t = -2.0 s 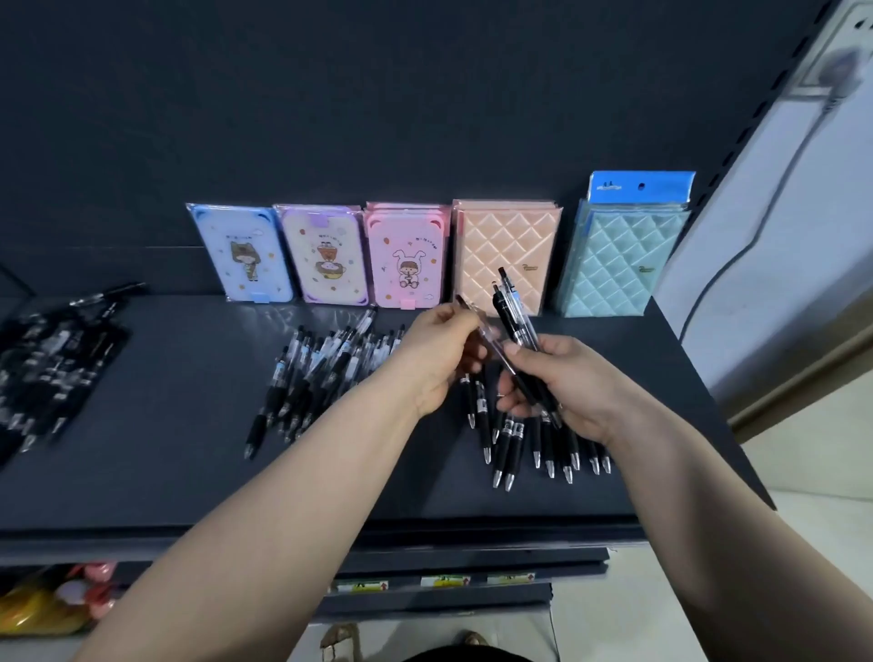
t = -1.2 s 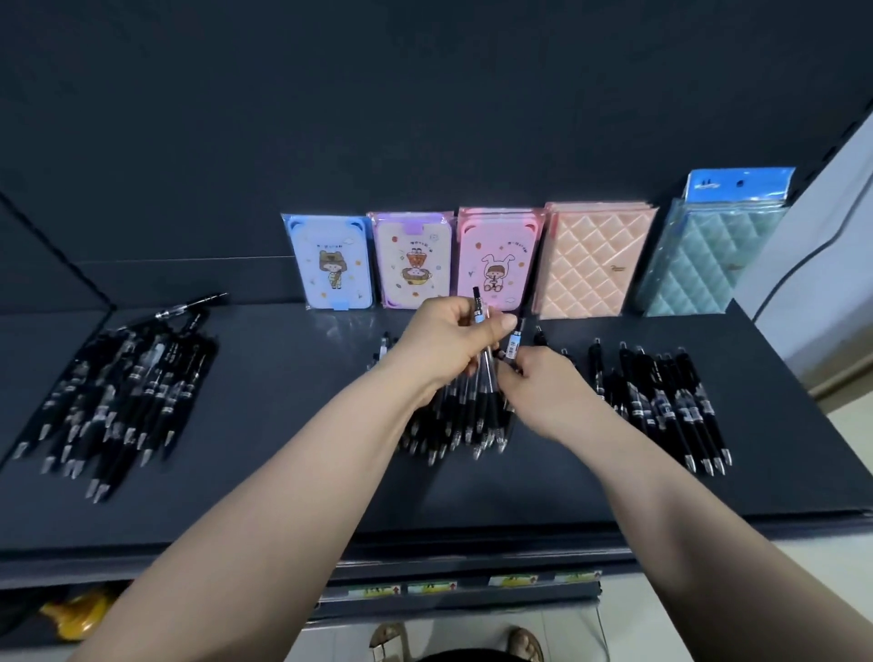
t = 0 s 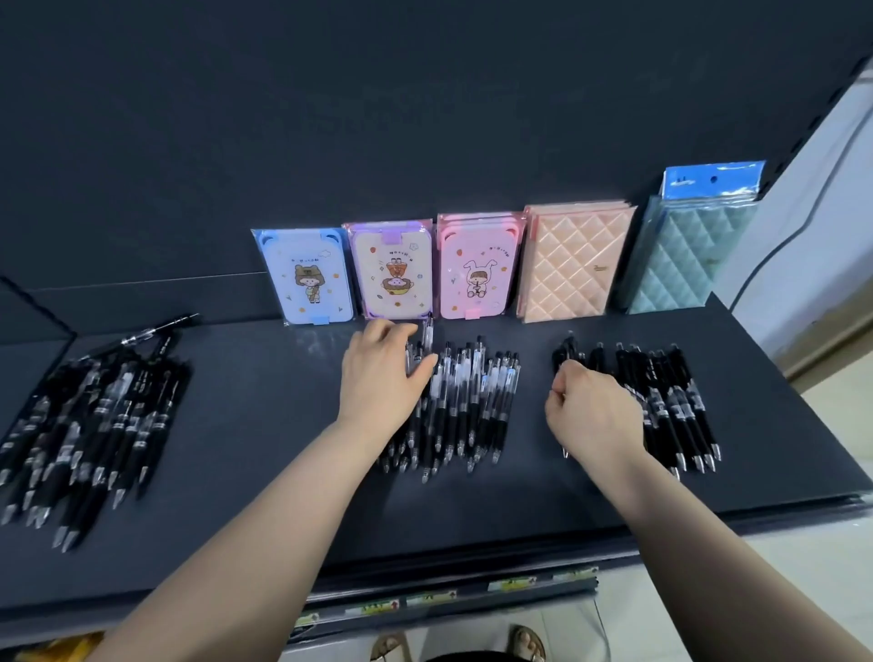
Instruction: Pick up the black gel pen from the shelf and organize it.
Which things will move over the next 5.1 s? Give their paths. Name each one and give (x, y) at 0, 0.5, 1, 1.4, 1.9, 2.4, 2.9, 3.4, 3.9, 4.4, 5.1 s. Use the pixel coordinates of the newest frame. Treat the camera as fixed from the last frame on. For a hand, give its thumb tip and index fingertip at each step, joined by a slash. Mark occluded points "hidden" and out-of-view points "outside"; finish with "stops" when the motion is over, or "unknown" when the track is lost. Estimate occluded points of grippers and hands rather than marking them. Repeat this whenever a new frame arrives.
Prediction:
bunch of black gel pens: (44, 430) (44, 430) (44, 430) (37, 441) (38, 428) outside (281, 392) (486, 390) (545, 396) (620, 391) (625, 384)
bunch of black gel pens: (153, 423) (153, 423) (153, 423) (142, 423) (166, 407) (144, 394) (366, 403) (632, 405) (725, 413) (772, 409) (762, 392)
clear-barrel gel pen: hidden hidden hidden hidden hidden outside (293, 337) (503, 347) (569, 363) (639, 358) (641, 352)
left hand: (431, 353)/(408, 322) (293, 374)/(270, 338) (36, 424)/(8, 392) (54, 421)/(27, 395) (36, 422)/(32, 408) (13, 366)/outside (323, 366)/(314, 378) (523, 369)/(521, 386) (572, 383)/(575, 386) (649, 376)/(656, 374) (654, 364)/(658, 364)
right hand: (565, 389)/(564, 392) (347, 373)/(357, 318) (110, 417)/(165, 368) (103, 419)/(161, 388) (139, 409)/(166, 378) (126, 387)/(119, 389) (331, 383)/(327, 383) (591, 388)/(598, 387) (688, 402)/(702, 402) (738, 400)/(743, 406) (724, 380)/(733, 391)

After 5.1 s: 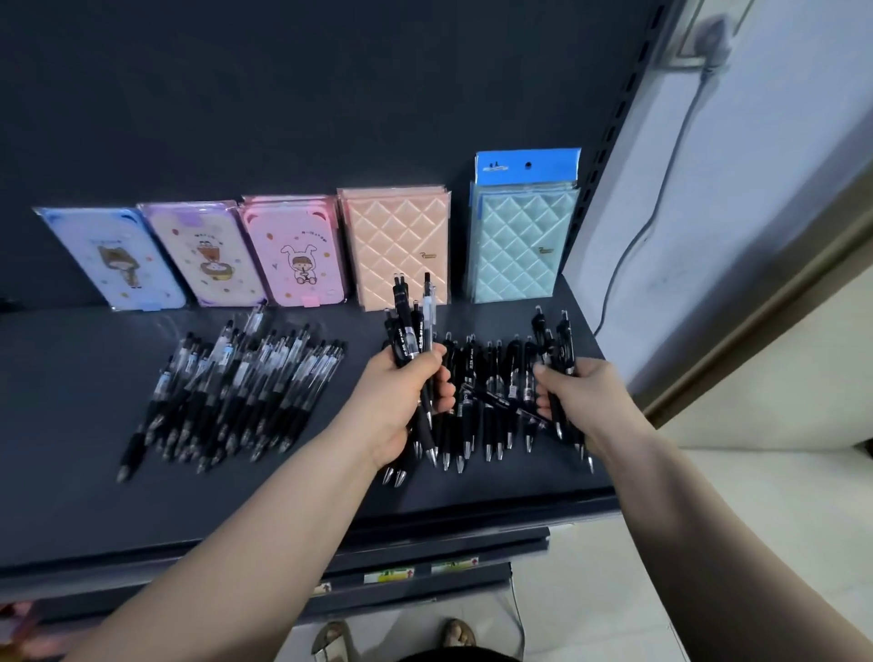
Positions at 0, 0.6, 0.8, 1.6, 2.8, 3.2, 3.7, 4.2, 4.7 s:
bunch of black gel pens: (415, 371) (415, 372) (413, 373) (392, 378) (377, 383) (377, 386) (146, 387) (132, 388) (320, 377)
bunch of black gel pens: (561, 379) (558, 376) (566, 379) (552, 382) (505, 386) (503, 411) stops
clear-barrel gel pen: (430, 338) (431, 339) (427, 342) (403, 343) (394, 349) (403, 356) (260, 357) (218, 388) hidden
left hand: (442, 351)/(448, 350) (446, 350)/(451, 350) (442, 353)/(448, 351) (423, 353)/(428, 351) (408, 359)/(416, 356) (412, 370)/(427, 369) (174, 349)/(177, 348) (178, 360)/(175, 364) (346, 353)/(371, 363)
right hand: (536, 368)/(539, 379) (535, 360)/(557, 386) (532, 394)/(564, 407) (517, 384)/(520, 387) (494, 362)/(505, 361) (411, 319)/(409, 323) (291, 333)/(293, 327) (239, 308)/(237, 316) (362, 315)/(359, 331)

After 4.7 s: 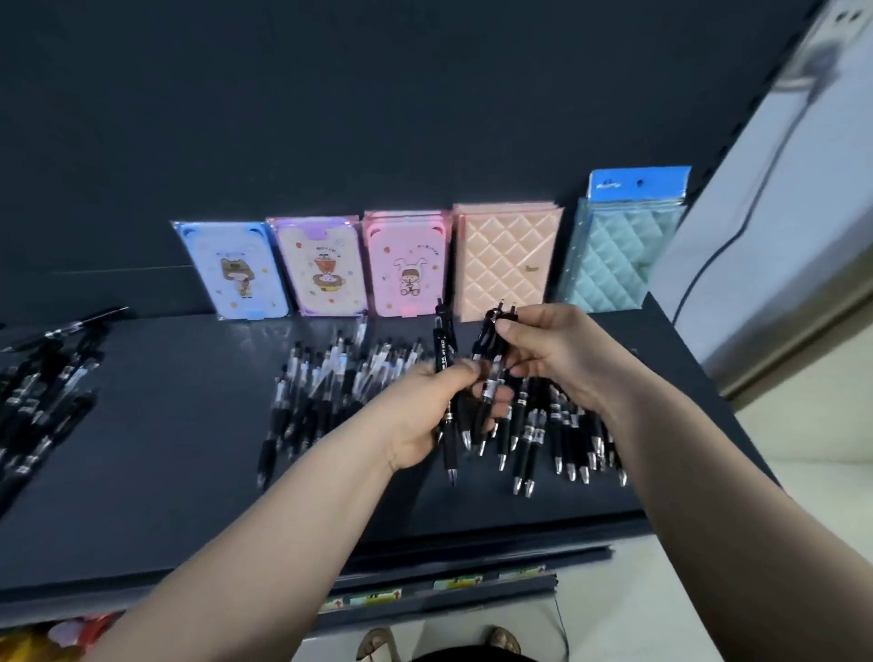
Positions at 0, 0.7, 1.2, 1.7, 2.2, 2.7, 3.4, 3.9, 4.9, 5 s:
bunch of black gel pens: (464, 389) (538, 383) (523, 406) hidden hidden hidden hidden hidden hidden hidden
bunch of black gel pens: hidden hidden hidden outside outside outside outside outside (327, 334) (329, 333)
bunch of black gel pens: hidden hidden hidden hidden (34, 427) (28, 428) (10, 396) (28, 390) (439, 370) (435, 367)
left hand: (480, 365)/(503, 375) (551, 380)/(521, 369) (519, 355)/(502, 334) (85, 364)/(76, 323) outside outside outside (25, 338)/(25, 351) (347, 346)/(326, 336) (349, 348)/(319, 328)
right hand: (496, 329)/(489, 344) (568, 353)/(584, 348) (571, 334)/(577, 304) (188, 353)/(208, 293) (0, 401)/(75, 367) (14, 421)/(70, 381) (27, 383)/(8, 379) (31, 372)/(17, 385) (415, 354)/(407, 357) (412, 355)/(407, 359)

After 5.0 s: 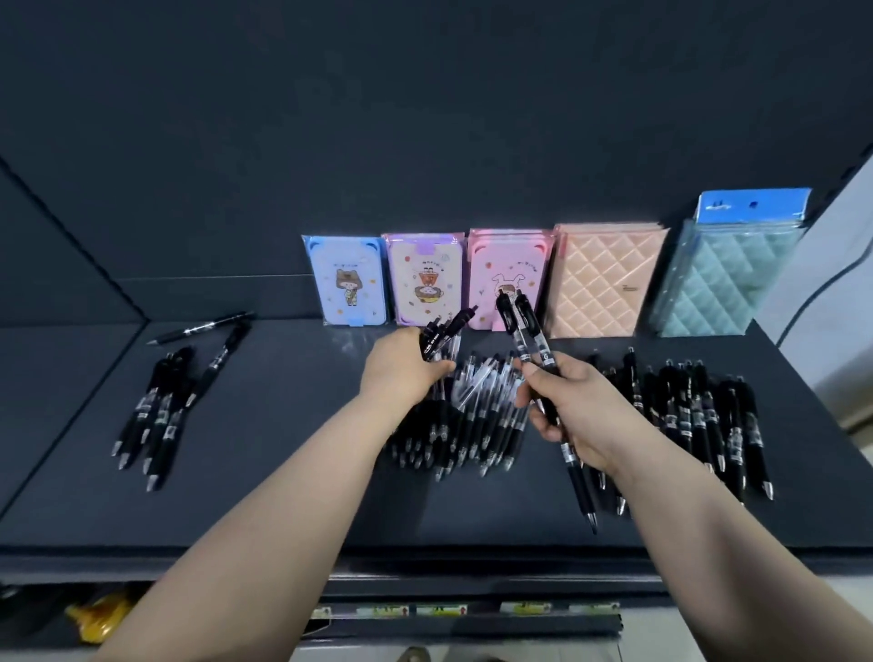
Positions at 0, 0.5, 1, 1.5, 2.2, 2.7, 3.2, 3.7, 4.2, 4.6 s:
bunch of black gel pens: (436, 341) (439, 323) (611, 365) (637, 364) (645, 409) (655, 393) (637, 420) hidden hidden hidden
bunch of black gel pens: (546, 379) (554, 380) (673, 396) (742, 404) (726, 457) (726, 457) (726, 457) hidden hidden hidden
left hand: (452, 357)/(423, 337) (457, 332)/(439, 335) (645, 347)/(634, 353) (649, 382)/(642, 384) (675, 380)/(694, 379) (677, 358)/(660, 361) (638, 365)/(625, 339) (243, 338)/(234, 305) (163, 341)/(178, 326) (128, 399)/(132, 381)
right hand: (521, 366)/(513, 370) (534, 366)/(514, 371) (638, 378)/(631, 400) (729, 359)/(713, 345) (684, 333)/(682, 338) (707, 375)/(720, 376) (701, 369)/(705, 345) (364, 344)/(377, 297) (210, 366)/(224, 338) (209, 367)/(220, 363)

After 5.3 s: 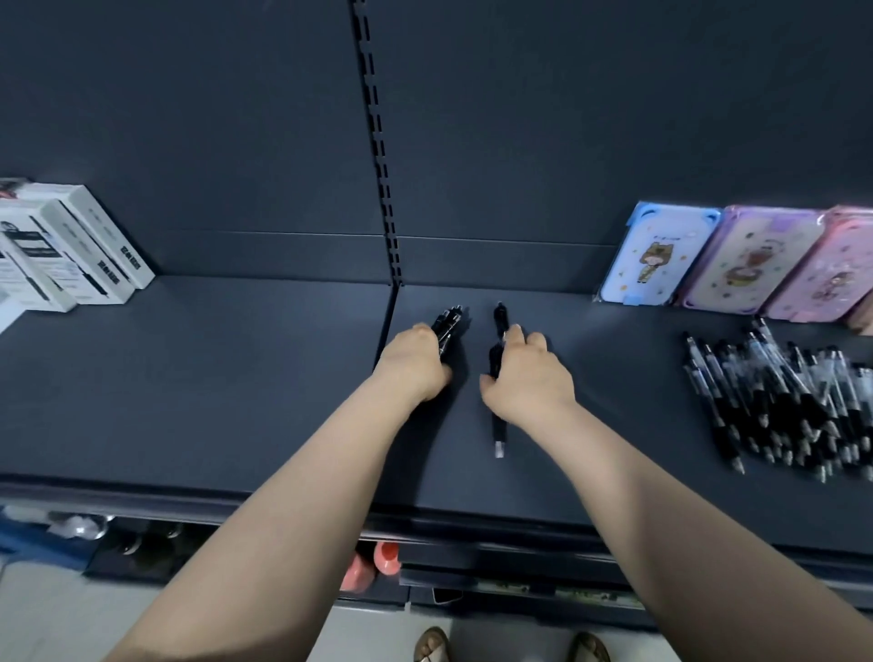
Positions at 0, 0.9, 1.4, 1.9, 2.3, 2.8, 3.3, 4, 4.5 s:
bunch of black gel pens: (442, 338) (735, 366) outside outside outside stops
bunch of black gel pens: (499, 371) (843, 371) outside outside outside outside stops
bunch of clear-barrel gel pens: hidden hidden hidden outside outside outside outside outside (836, 409)
left hand: (440, 368)/(424, 349) (764, 354)/(773, 360) outside outside outside outside (809, 348)/(784, 321) (749, 369)/(708, 335) (741, 379)/(687, 349)
right hand: (485, 374)/(516, 333) (801, 340)/(790, 345) outside outside outside outside outside outside (826, 389)/(856, 372)

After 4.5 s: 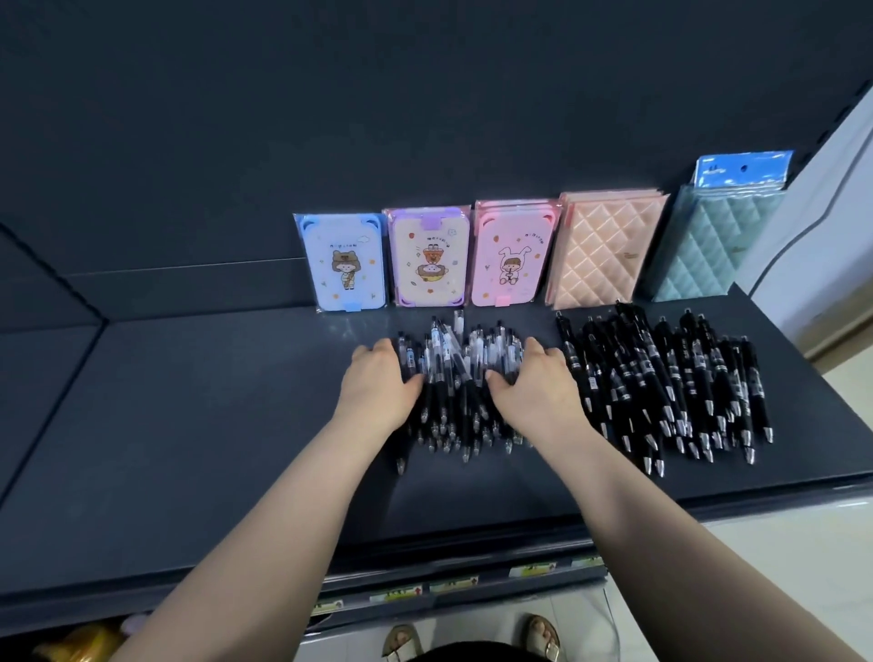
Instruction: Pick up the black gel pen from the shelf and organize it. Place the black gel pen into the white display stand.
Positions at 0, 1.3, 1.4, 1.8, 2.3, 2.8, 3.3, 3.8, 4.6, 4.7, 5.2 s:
bunch of clear-barrel gel pens: (413, 389) (375, 377) (372, 374) (369, 387) (306, 417) outside outside outside hidden hidden hidden
bunch of clear-barrel gel pens: (507, 386) (515, 374) (516, 372) (512, 348) (414, 376) outside outside outside outside outside outside
left hand: (423, 373)/(387, 349) (402, 351)/(400, 355) (395, 336)/(398, 349) (377, 355)/(387, 351) (323, 368)/(331, 366) outside outside outside outside outside outside
right hand: (491, 370)/(527, 348) (485, 358)/(492, 362) (484, 356)/(488, 358) (479, 332)/(473, 332) (376, 362)/(374, 360) outside outside outside outside outside outside

